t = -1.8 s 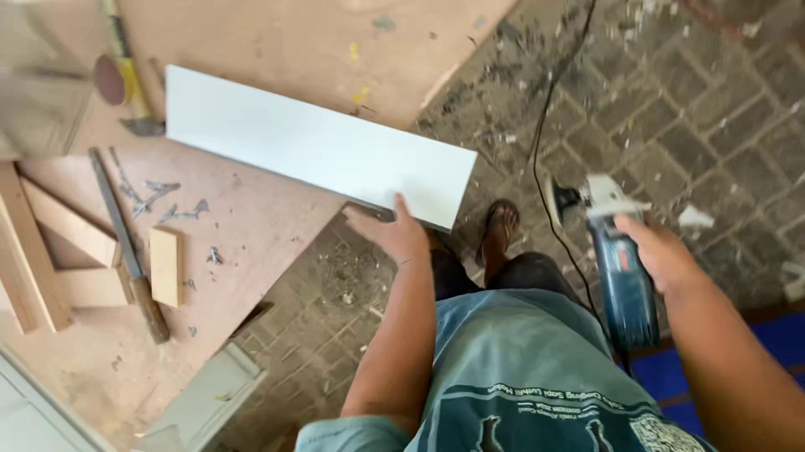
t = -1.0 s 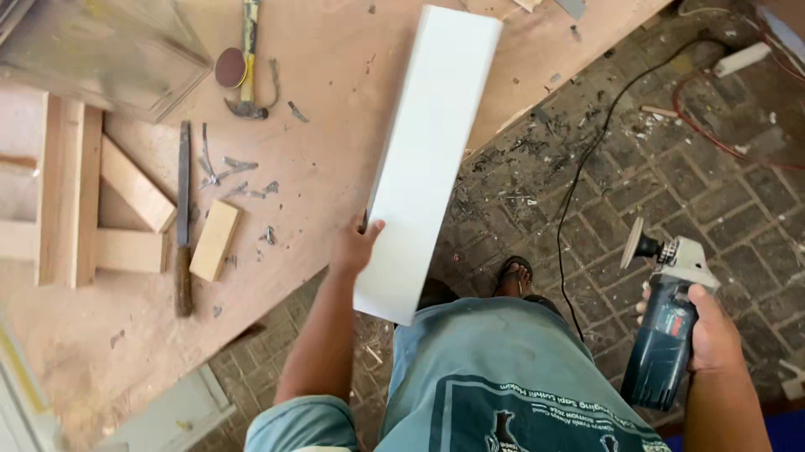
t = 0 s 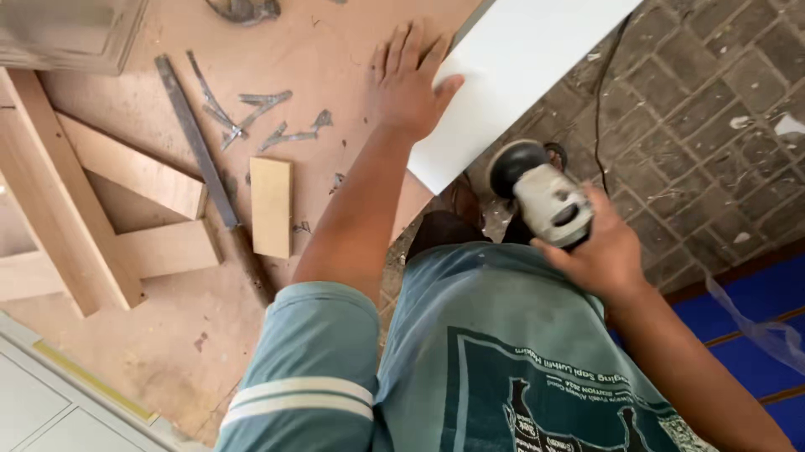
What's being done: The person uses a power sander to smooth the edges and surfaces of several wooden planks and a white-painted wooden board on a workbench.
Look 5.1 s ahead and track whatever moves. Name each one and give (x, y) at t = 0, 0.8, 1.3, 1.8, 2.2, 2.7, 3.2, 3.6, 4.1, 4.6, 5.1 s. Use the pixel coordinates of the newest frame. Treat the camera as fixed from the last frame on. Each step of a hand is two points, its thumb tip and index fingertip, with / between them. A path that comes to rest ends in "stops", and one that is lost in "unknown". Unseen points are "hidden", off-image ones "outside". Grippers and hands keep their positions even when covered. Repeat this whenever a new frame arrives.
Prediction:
blue and silver power sander: (553, 207) (488, 227) (522, 198) (487, 221) (547, 174) (613, 118) (677, 68) (749, 3) (640, 96) (653, 77) outside
long white board with grey edges: (518, 63) (491, 97) (484, 108) (482, 106) (494, 89) (507, 71) (520, 47) (538, 28) (576, 2) outside outside
left hand: (459, 77)/(445, 37) (459, 76)/(447, 43) (457, 76)/(441, 51) (456, 74)/(444, 43) (457, 79)/(446, 37) (457, 84)/(443, 39) (456, 87)/(442, 41) (458, 86)/(441, 41) outside outside outside
right hand: (540, 246)/(587, 188) (489, 257)/(518, 205) (506, 237)/(552, 185) (484, 253)/(519, 200) (527, 211)/(581, 158) (584, 151)/(658, 104) (640, 100)/(728, 47) (706, 37)/outside (626, 132)/(672, 82) (640, 117)/(691, 55) (745, 9)/outside

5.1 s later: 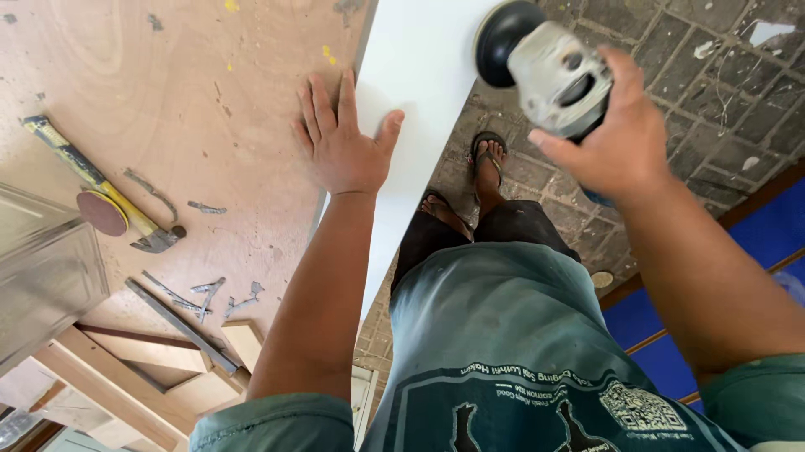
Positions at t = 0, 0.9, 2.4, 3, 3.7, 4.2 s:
blue and silver power sander: (561, 85) (551, 108) (665, 26) (613, 55) (611, 47) (647, 165)
long white board with grey edges: (418, 100) (420, 103) (414, 99) (400, 109) (399, 104) (400, 125)
left hand: (399, 111)/(346, 75) (396, 112)/(345, 77) (393, 111)/(344, 75) (392, 113)/(341, 77) (392, 113)/(341, 77) (415, 153)/(378, 133)
right hand: (541, 136)/(604, 55) (540, 158)/(581, 86) (647, 26)/outside (636, 7)/outside outside (673, 126)/(657, 136)

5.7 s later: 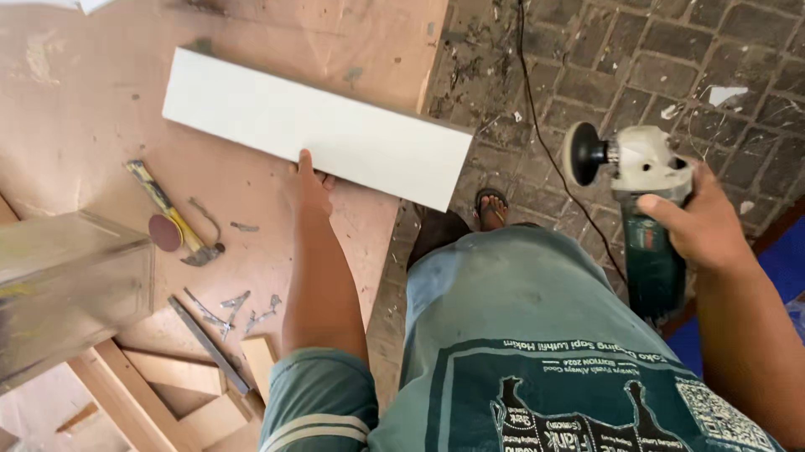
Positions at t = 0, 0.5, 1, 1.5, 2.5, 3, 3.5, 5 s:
blue and silver power sander: (649, 201) (522, 207) (497, 229) (519, 180) (505, 209) (535, 141) (505, 211) (545, 155)
long white board with grey edges: (317, 128) (322, 136) (341, 141) (345, 144) (338, 142) (320, 142) (315, 129) (312, 124)
left hand: (305, 150)/(299, 155) (381, 138)/(326, 111) (402, 144)/(340, 111) (402, 145)/(342, 116) (401, 145)/(339, 115) stops
right hand: (645, 201)/(669, 165) (528, 245)/(545, 181) (512, 263)/(517, 200) (520, 217)/(542, 155) (512, 245)/(526, 182) (530, 182)/(559, 121) (509, 247)/(528, 185) (537, 154)/(552, 111)

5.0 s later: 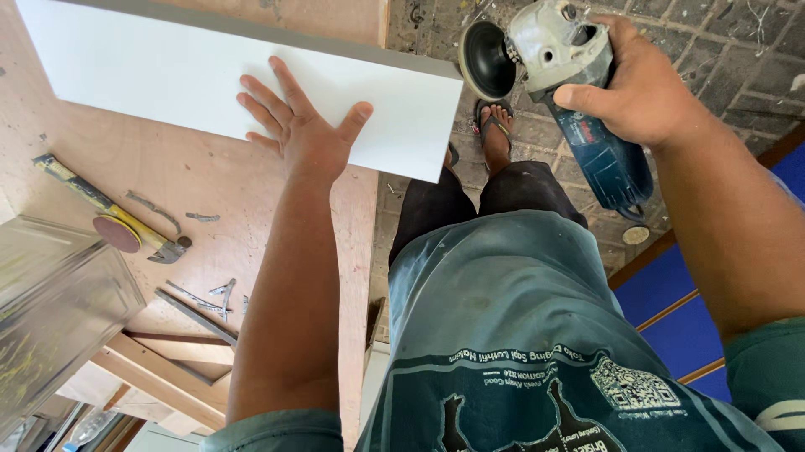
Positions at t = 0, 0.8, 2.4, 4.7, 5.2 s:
blue and silver power sander: (575, 94) (576, 91) (678, 118) hidden hidden
left hand: (369, 103)/(271, 63) (367, 103)/(269, 62) (414, 185)/(403, 202) unknown
right hand: (564, 97)/(587, 20) (566, 89)/(586, 20) (709, 80)/(749, 66) unknown

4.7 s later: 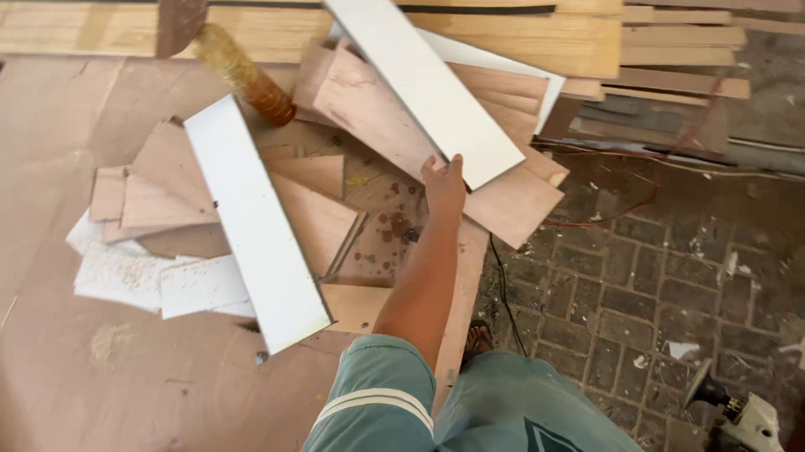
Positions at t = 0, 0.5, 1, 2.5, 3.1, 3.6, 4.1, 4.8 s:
blue and silver power sander: hidden hidden (730, 378) outside outside outside outside outside
long white board with grey edges: (421, 82) (444, 107) (444, 107) hidden hidden hidden hidden hidden
long white board with grey edges: (255, 222) (250, 215) (255, 257) outside outside outside outside outside
left hand: (460, 158)/(431, 162) (269, 283)/(244, 290) (255, 341)/(278, 349) outside outside stops

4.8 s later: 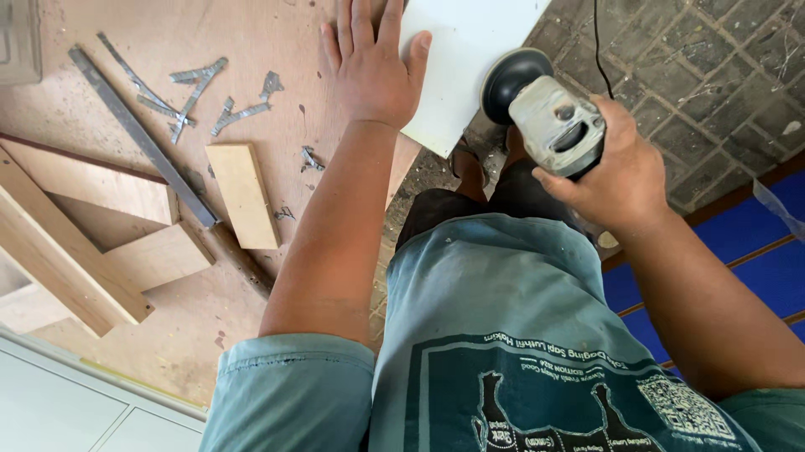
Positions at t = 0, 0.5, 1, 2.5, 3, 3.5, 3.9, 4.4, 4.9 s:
blue and silver power sander: (556, 126) (605, 70) (673, 6) outside outside (608, 63) outside outside outside
long white board with grey edges: (465, 50) (470, 34) (476, 25) outside outside outside outside outside outside
left hand: (423, 35)/outside (423, 36)/outside (422, 40)/outside outside outside outside outside outside outside
right hand: (543, 176)/(597, 102) (580, 122)/(658, 46) (632, 42)/outside outside outside (614, 122)/(660, 14) (688, 2)/outside outside outside

